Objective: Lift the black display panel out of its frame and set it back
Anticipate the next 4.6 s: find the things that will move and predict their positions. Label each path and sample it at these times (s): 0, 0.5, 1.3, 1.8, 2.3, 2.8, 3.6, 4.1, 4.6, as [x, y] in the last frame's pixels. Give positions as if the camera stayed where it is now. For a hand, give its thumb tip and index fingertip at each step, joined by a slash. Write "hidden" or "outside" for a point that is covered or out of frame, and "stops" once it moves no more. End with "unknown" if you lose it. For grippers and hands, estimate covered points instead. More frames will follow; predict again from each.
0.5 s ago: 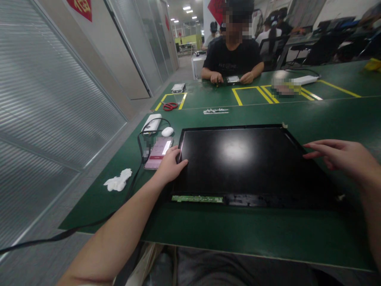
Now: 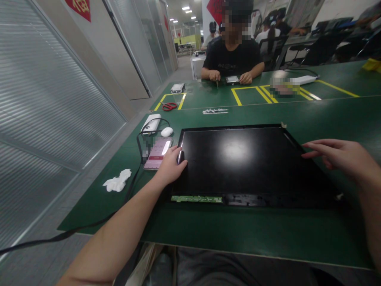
black display panel: [240, 160] [241, 161] [239, 160] [238, 160] [238, 158] [237, 157] [237, 157] [237, 158] [234, 155]
left hand: [186, 160]/[184, 149] [186, 160]/[183, 148] [186, 160]/[182, 151] [185, 160]/[183, 150] [180, 155]/[182, 142] [181, 151]/[176, 141] [187, 153]/[185, 141] [182, 147]/[183, 138] [186, 151]/[187, 134]
right hand: [310, 146]/[306, 146] [309, 146]/[307, 148] [310, 145]/[307, 148] [308, 150]/[305, 155] [307, 152]/[301, 155] [306, 150]/[300, 154] [305, 150]/[301, 154] [305, 151]/[301, 154] [316, 138]/[300, 147]

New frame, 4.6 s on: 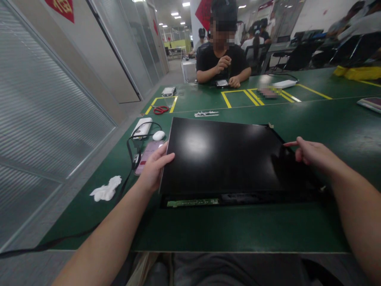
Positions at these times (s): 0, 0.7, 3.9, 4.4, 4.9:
black display panel: [225, 156] [221, 153] hidden hidden [300, 118]
left hand: [177, 155]/[179, 138] [169, 150]/[170, 133] [188, 169]/[193, 165] [187, 169]/[192, 165] [184, 162]/[185, 153]
right hand: [298, 137]/[284, 146] [308, 134]/[289, 144] unknown

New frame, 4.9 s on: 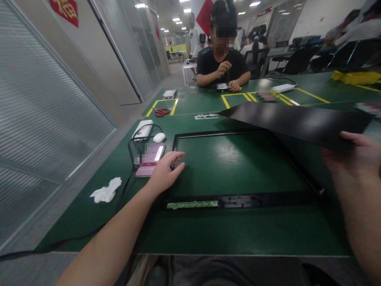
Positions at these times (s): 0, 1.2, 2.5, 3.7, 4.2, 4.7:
black display panel: [298, 122] [239, 145] [227, 153] [230, 160] stops
left hand: [184, 164]/[186, 155] [174, 152]/[174, 145] [179, 154]/[175, 147] [181, 160]/[178, 157] stops
right hand: [342, 132]/[342, 133] [305, 139]/[303, 132] [294, 148]/[291, 149] [292, 152]/[291, 153] stops

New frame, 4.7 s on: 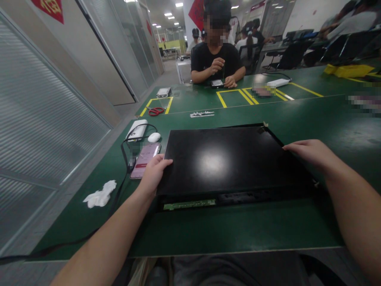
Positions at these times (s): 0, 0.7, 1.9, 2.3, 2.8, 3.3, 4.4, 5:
left hand: [175, 162]/[172, 158] [177, 162]/[175, 156] [176, 161]/[173, 151] [176, 165]/[171, 157] [175, 168]/[171, 160] [175, 169]/[171, 161] [177, 169]/[175, 155] [192, 199]/[201, 183]

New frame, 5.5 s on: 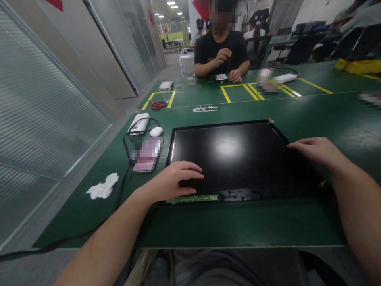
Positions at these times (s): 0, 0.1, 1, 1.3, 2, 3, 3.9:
left hand: [196, 191]/[206, 180] [196, 191]/[206, 180] [196, 192]/[205, 180] [188, 169]/[189, 156] [177, 162]/[173, 156] [173, 160]/[177, 157] [169, 150]/[167, 140]

